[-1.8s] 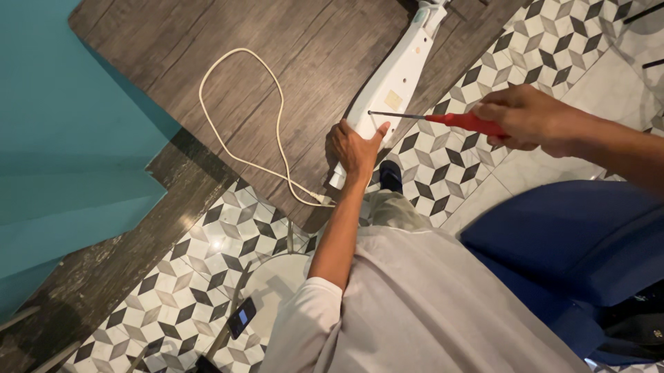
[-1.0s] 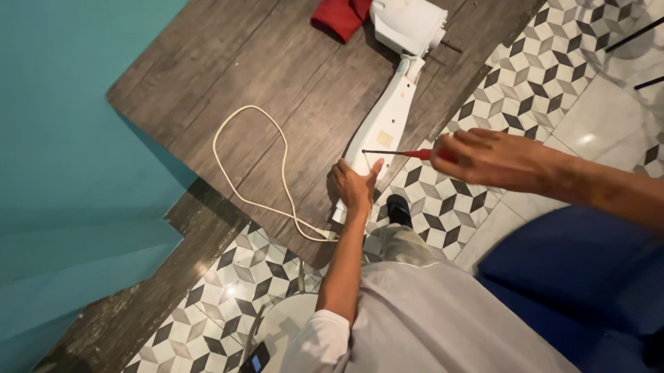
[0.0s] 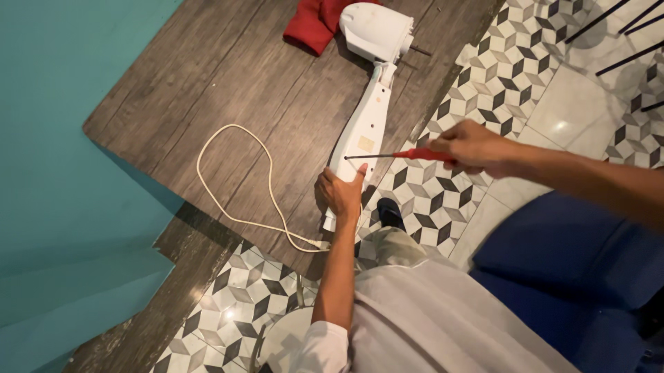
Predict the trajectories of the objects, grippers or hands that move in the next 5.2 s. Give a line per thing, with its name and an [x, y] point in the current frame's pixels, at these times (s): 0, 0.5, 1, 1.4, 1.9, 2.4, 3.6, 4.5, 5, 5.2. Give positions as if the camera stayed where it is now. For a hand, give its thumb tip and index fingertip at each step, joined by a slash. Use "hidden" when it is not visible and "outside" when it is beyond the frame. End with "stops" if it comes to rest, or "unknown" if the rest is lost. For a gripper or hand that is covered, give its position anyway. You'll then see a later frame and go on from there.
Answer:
red-handled screwdriver: [413, 154] [409, 149] [395, 148] [406, 149] [400, 141] [401, 146] [422, 147] [421, 160] [417, 154] [415, 154]
white plastic cover panel: [364, 136] [363, 134] [362, 134] [362, 135] [361, 132] [364, 130] [367, 123] [363, 125] stops
white fan body with motor and cord: [378, 98] [375, 95] [376, 98] [377, 98] [375, 95] [378, 92] [379, 84] stops
right hand: [429, 159]/[424, 142] [430, 152]/[424, 137] [434, 146]/[403, 141] [427, 161]/[423, 136] [429, 132]/[432, 133] [423, 148]/[425, 135] [463, 160]/[452, 139] [442, 166]/[447, 162] [441, 162]/[447, 156] [440, 165]/[436, 135]

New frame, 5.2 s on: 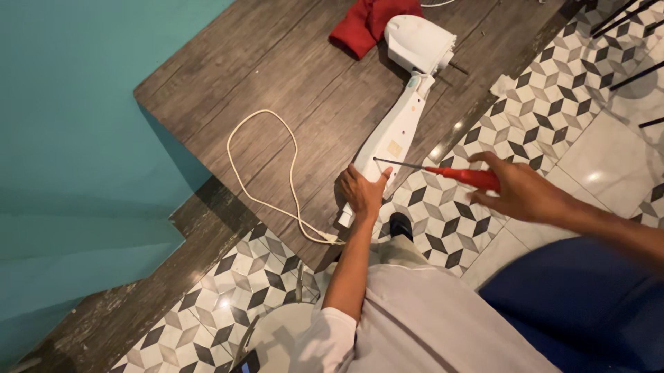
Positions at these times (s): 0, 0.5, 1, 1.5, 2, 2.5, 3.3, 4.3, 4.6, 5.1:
red-handled screwdriver: [444, 172] [449, 176] [440, 173] [438, 169] [438, 165] [438, 176] [439, 163] [446, 165] [429, 170] [412, 166]
right hand: [467, 185]/[467, 157] [471, 180]/[475, 188] [463, 182]/[470, 182] [480, 187]/[462, 161] [478, 183]/[459, 161] [468, 202]/[462, 172] [484, 185]/[463, 157] [484, 166]/[482, 157] [471, 192]/[450, 165] [434, 183]/[424, 166]

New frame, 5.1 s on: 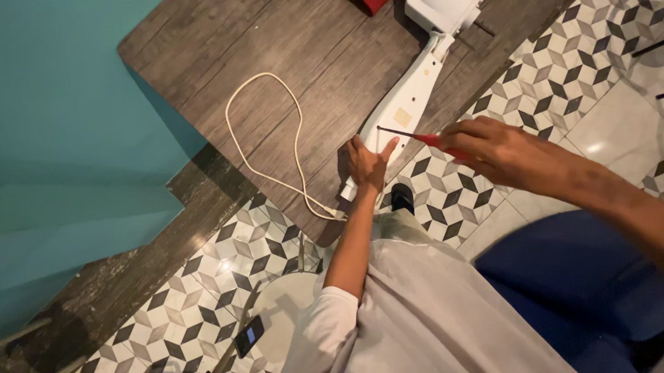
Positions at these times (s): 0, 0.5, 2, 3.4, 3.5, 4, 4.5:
red-handled screwdriver: [432, 140] [413, 113] [478, 148] [459, 167] [461, 173] [464, 176] [461, 181]
white fan body with motor and cord: [426, 68] [424, 71] [420, 79] [422, 81] [422, 80] [420, 82] [419, 87]
left hand: [397, 140]/[355, 135] [395, 142]/[355, 139] [389, 160]/[359, 132] [395, 161]/[360, 129] [397, 160]/[360, 130] [393, 159]/[359, 131] [392, 162]/[357, 134]
right hand: [455, 160]/[446, 141] [413, 98]/[443, 100] [519, 126]/[517, 149] [467, 180]/[483, 167] [471, 196]/[484, 176] [480, 200]/[490, 181] [473, 202]/[491, 187]

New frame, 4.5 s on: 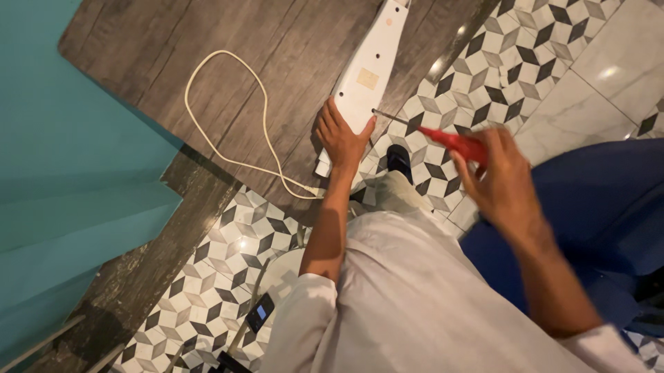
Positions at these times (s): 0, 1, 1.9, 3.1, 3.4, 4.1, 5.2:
red-handled screwdriver: [438, 136] [413, 105] [433, 135] [425, 132] [428, 138] [429, 132] [458, 122]
white plastic cover panel: [368, 70] [367, 78] [367, 83] [366, 84] [370, 85] [370, 88] [383, 77]
white fan body with motor and cord: [387, 26] [387, 36] [386, 38] [385, 39] [391, 39] [392, 44] [406, 31]
left hand: [374, 120]/[329, 97] [376, 124]/[329, 103] [371, 129]/[329, 109] [369, 128]/[329, 109] [372, 130]/[332, 109] [373, 138]/[332, 113] [367, 150]/[333, 115]
right hand: [454, 158]/[471, 138] [457, 111]/[407, 103] [455, 153]/[479, 142] [426, 144]/[454, 121] [437, 153]/[461, 148] [474, 143]/[439, 126] [470, 136]/[472, 114]

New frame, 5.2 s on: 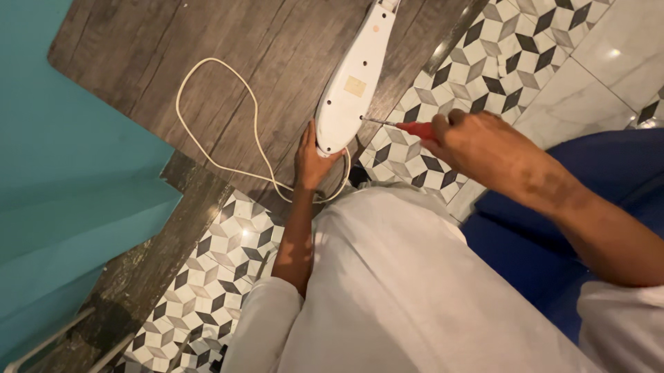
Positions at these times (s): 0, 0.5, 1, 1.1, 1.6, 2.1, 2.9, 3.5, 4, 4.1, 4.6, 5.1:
red-handled screwdriver: [413, 128] [402, 123] [388, 124] [387, 126] [376, 136] [383, 134] [374, 126] [384, 124] [381, 124] [382, 125] [386, 128] [390, 132]
white plastic cover panel: [356, 79] [346, 79] [341, 81] [340, 81] [344, 78] [346, 75] [331, 81] [330, 82] [330, 88] [332, 86] [323, 91] [322, 84]
white fan body with motor and cord: [375, 32] [364, 34] [358, 37] [359, 37] [363, 33] [364, 30] [342, 40] [341, 39] [336, 45] [339, 44] [328, 48] [331, 34]
left hand: [344, 152]/[309, 118] [340, 151]/[306, 118] [334, 150]/[302, 120] [332, 148]/[300, 119] [351, 125]/[312, 89] [352, 124]/[311, 94] [337, 127]/[303, 104] [339, 126]/[299, 103] [333, 128]/[299, 109] [339, 127]/[301, 107] [335, 122]/[297, 105] [325, 123]/[290, 104]
right hand: [424, 142]/[427, 120] [419, 135]/[438, 134] [400, 135]/[406, 107] [397, 133]/[418, 137] [399, 163]/[378, 149] [413, 154]/[375, 128] [392, 158]/[362, 135] [404, 153]/[394, 132] [412, 158]/[408, 153] [409, 161]/[402, 156] [386, 171]/[387, 168] [437, 143]/[413, 141]

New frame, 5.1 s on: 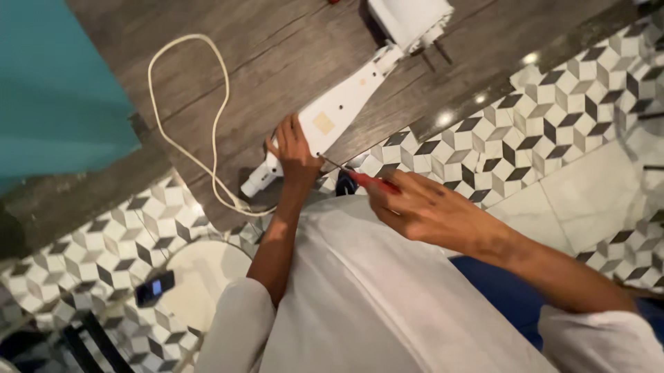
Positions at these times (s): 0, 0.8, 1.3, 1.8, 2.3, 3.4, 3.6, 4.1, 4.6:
red-handled screwdriver: [361, 179] [481, 79] [384, 68] [339, 46] [332, 24] [356, 77] [358, 70] [350, 79] [346, 75]
white plastic cover panel: [332, 114] [333, 115] [302, 82] [300, 50] [295, 32] [292, 30] [288, 30] [284, 20] [286, 13]
white fan body with motor and cord: [363, 83] [373, 93] stops
left hand: [317, 148]/[295, 114] [333, 164]/[299, 122] [282, 115]/[289, 128] [274, 86]/[303, 84] [287, 67]/[291, 64] [288, 49]/[278, 48] [286, 50]/[277, 49] [293, 51]/[263, 32] [306, 53]/[301, 42]
right hand: [395, 211]/[375, 197] [509, 104]/[525, 87] [382, 93]/[378, 87] [318, 86]/[331, 82] [319, 57]/[326, 57] [367, 93]/[375, 88] [369, 89]/[375, 80] [366, 98]/[357, 76] [362, 94]/[352, 73]

